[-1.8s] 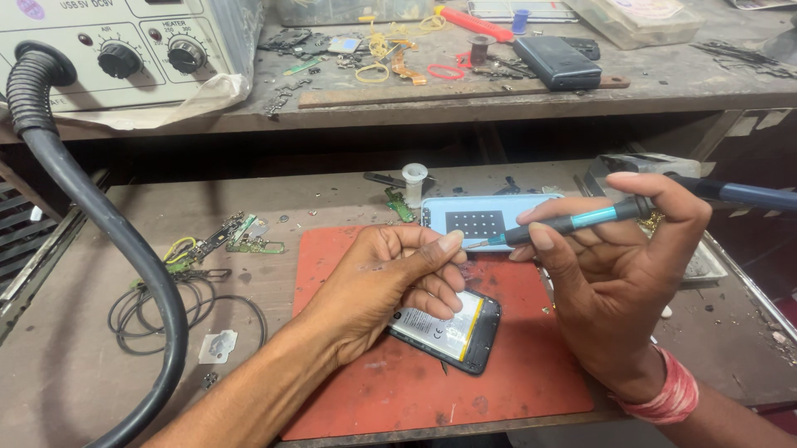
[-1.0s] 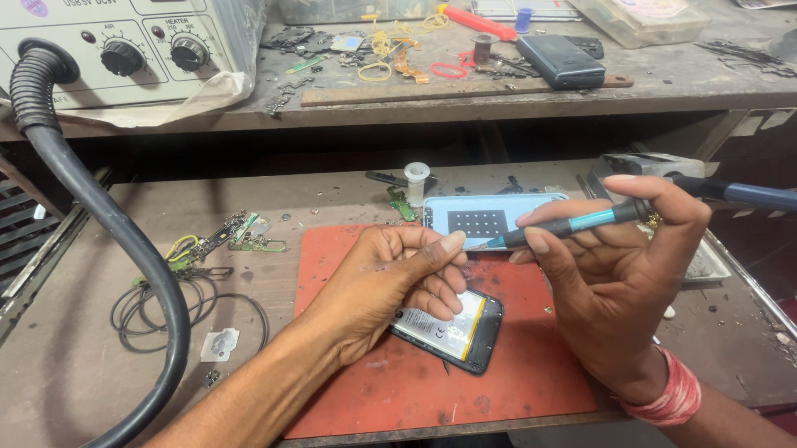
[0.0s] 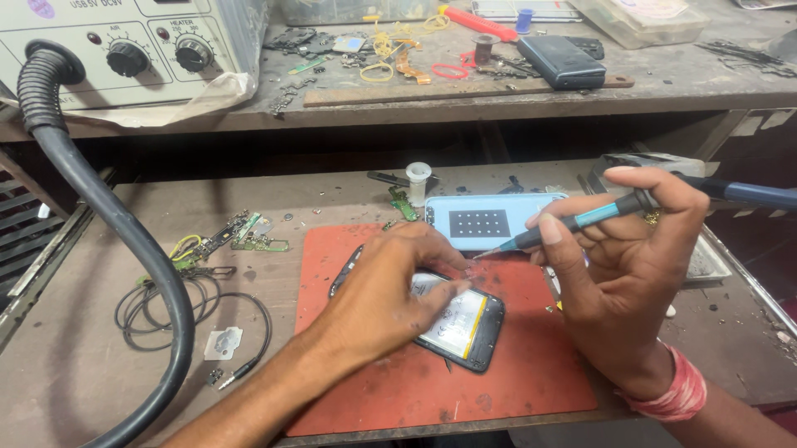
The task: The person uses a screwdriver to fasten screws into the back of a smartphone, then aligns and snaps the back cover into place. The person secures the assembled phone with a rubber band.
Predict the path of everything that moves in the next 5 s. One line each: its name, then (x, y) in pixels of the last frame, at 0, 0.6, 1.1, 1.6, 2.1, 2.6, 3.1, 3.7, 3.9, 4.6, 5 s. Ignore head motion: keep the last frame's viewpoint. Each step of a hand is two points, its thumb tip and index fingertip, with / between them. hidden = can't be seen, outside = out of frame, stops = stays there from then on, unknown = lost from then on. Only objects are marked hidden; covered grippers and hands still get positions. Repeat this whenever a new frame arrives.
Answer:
black and teal screwdriver: (570, 224) (594, 224) (558, 243) (557, 243) (553, 246) (539, 248) (527, 249) stops
left hand: (457, 287)/(461, 272) (467, 322)/(487, 307) (460, 327)/(492, 311) (461, 325)/(490, 313) (461, 324)/(490, 312) (459, 326)/(490, 313) (462, 327)/(491, 312) (457, 332)/(492, 314) (457, 333)/(491, 316) (442, 333)/(488, 309) (441, 333)/(485, 309)
right hand: (551, 220)/(618, 179) (580, 224)/(630, 170) (548, 252)/(573, 195) (546, 252)/(571, 198) (540, 254)/(565, 198) (543, 260)/(548, 184) (519, 264)/(520, 190) (511, 268)/(509, 193) (520, 271)/(505, 203) (526, 261)/(509, 192) (529, 266)/(512, 191)

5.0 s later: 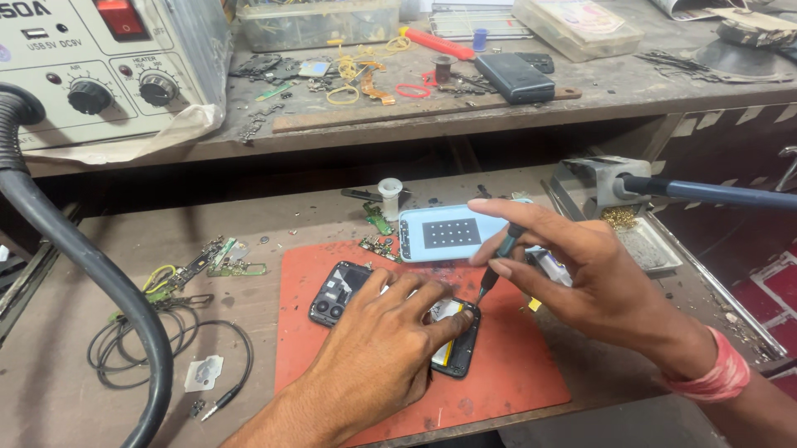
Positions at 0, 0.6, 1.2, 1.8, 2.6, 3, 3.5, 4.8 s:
left hand: (422, 343)/(463, 316) (425, 345)/(468, 315) (424, 344)/(464, 318) (425, 343)/(465, 316) (427, 343)/(465, 316) (423, 341)/(465, 312) (426, 345)/(466, 318) (355, 274)/(350, 286)
right hand: (498, 273)/(477, 203) (484, 278)/(473, 214) (486, 285)/(463, 221) (486, 293)/(476, 214) (475, 293)/(468, 216) (466, 286)/(495, 218) (479, 270)/(495, 199) (489, 278)/(512, 204)

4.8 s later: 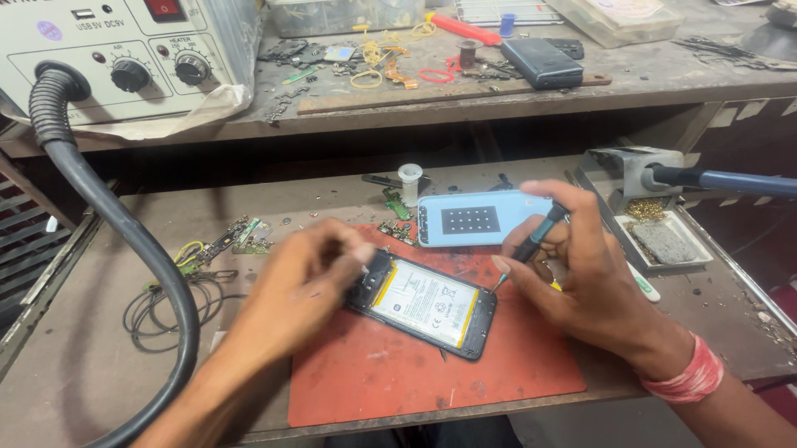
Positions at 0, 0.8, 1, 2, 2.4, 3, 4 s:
black and teal screwdriver: (529, 244) (570, 248) (571, 248) (556, 255) (540, 265) (547, 263) (538, 275)
left hand: (373, 254)/(368, 265) (467, 247)/(474, 270) (467, 248)/(474, 271) (452, 306)/(468, 277) (454, 345)/(479, 304) stops
right hand: (505, 263)/(532, 189) (534, 261)/(611, 221) (531, 262)/(610, 220) (529, 269)/(579, 223) (520, 276)/(552, 228) (528, 272)/(554, 224) (522, 287)/(541, 237)

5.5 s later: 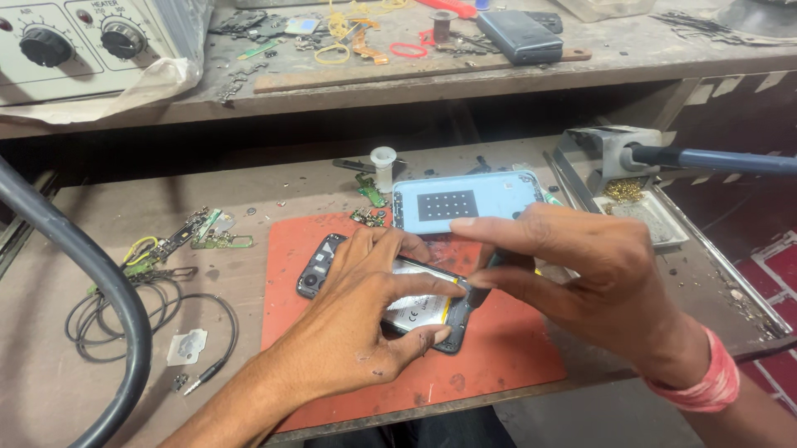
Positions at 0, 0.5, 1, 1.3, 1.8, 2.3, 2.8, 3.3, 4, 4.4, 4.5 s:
left hand: (434, 347)/(463, 296) (437, 346)/(459, 295) (435, 348)/(462, 296) (434, 347)/(459, 294) (433, 348)/(463, 296) (435, 348)/(457, 297) (439, 350)/(452, 297) (436, 348)/(450, 300) (473, 306)/(472, 278) (487, 296)/(480, 287) (484, 298)/(481, 288)
right hand: (484, 276)/(455, 220) (484, 287)/(452, 224) (482, 285)/(454, 219) (478, 285)/(461, 226) (471, 287)/(459, 238) (485, 297)/(451, 221) (456, 312)/(454, 233) (471, 309)/(440, 241) (466, 316)/(474, 226) (482, 307)/(462, 235) (486, 276)/(460, 236)

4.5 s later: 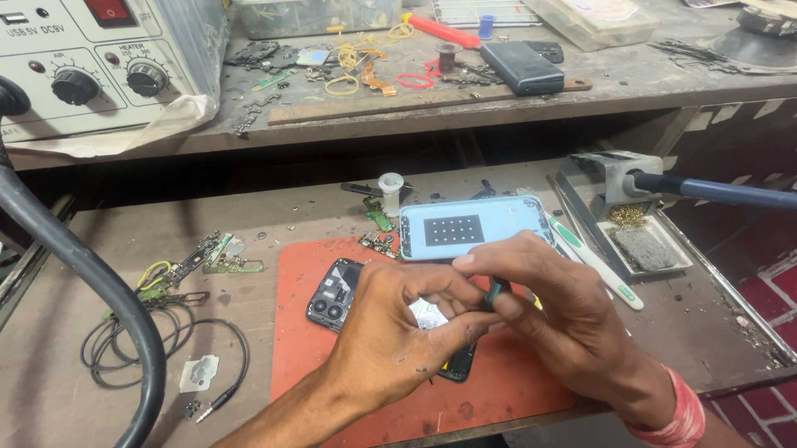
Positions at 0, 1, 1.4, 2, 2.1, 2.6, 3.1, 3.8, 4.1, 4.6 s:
black and teal screwdriver: (492, 300) (488, 310) (485, 310) (483, 316) (480, 313) (485, 307) (482, 309) (488, 302) stops
left hand: (489, 322)/(486, 312) (483, 330)/(490, 315) (493, 340)/(484, 322) (484, 343)/(486, 325) (495, 334)/(484, 323) (486, 320)/(479, 327) (491, 345)/(482, 338) (487, 321)/(490, 306) (479, 318)/(493, 300) (503, 324)/(481, 320)
right hand: (491, 301)/(465, 262) (510, 293)/(469, 283) (506, 294)/(470, 284) (497, 295)/(461, 285) (489, 302)/(458, 284) (504, 287)/(461, 268) (506, 289)/(461, 271) (503, 269)/(471, 256) (498, 272)/(476, 256) (497, 276)/(474, 258)

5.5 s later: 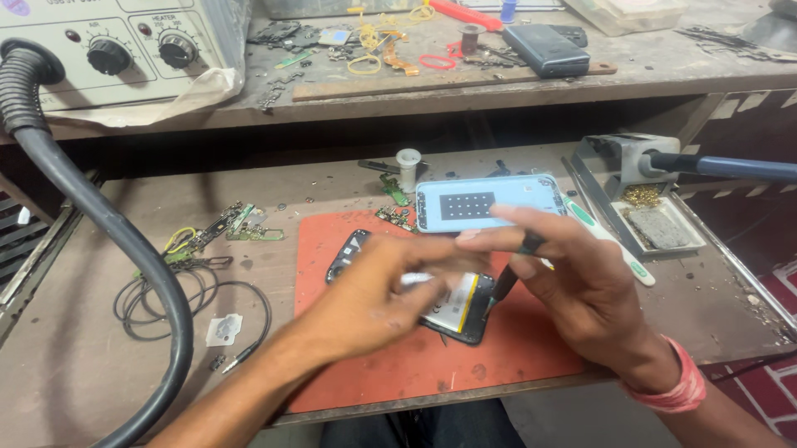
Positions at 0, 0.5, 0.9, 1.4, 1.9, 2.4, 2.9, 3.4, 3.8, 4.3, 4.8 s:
black and teal screwdriver: (511, 274) (592, 226) (552, 245) (542, 288) (532, 281) hidden hidden hidden hidden (474, 345) hidden
black smartphone with exposed battery: (412, 287) (418, 285) (414, 287) (413, 291) (410, 290) (417, 278) (430, 269) (434, 266) (435, 255) (425, 242) (380, 228)
left hand: (454, 279)/(481, 258) (358, 260)/(366, 231) (371, 314)/(362, 222) (369, 313)/(358, 231) (374, 321)/(325, 240) (380, 310)/(328, 231) (390, 312)/(342, 238) (394, 301)/(345, 230) (392, 269)/(346, 186) (434, 290)/(366, 178) (398, 259)/(303, 187)
right hand: (515, 260)/(500, 210) (598, 192)/(576, 172) (556, 246)/(541, 220) (524, 298)/(513, 244) (517, 289)/(511, 243) (461, 353)/(454, 267) (491, 308)/(470, 262) (498, 301)/(478, 259) (497, 295)/(478, 250) (459, 304)/(466, 249) (426, 329)/(432, 251)

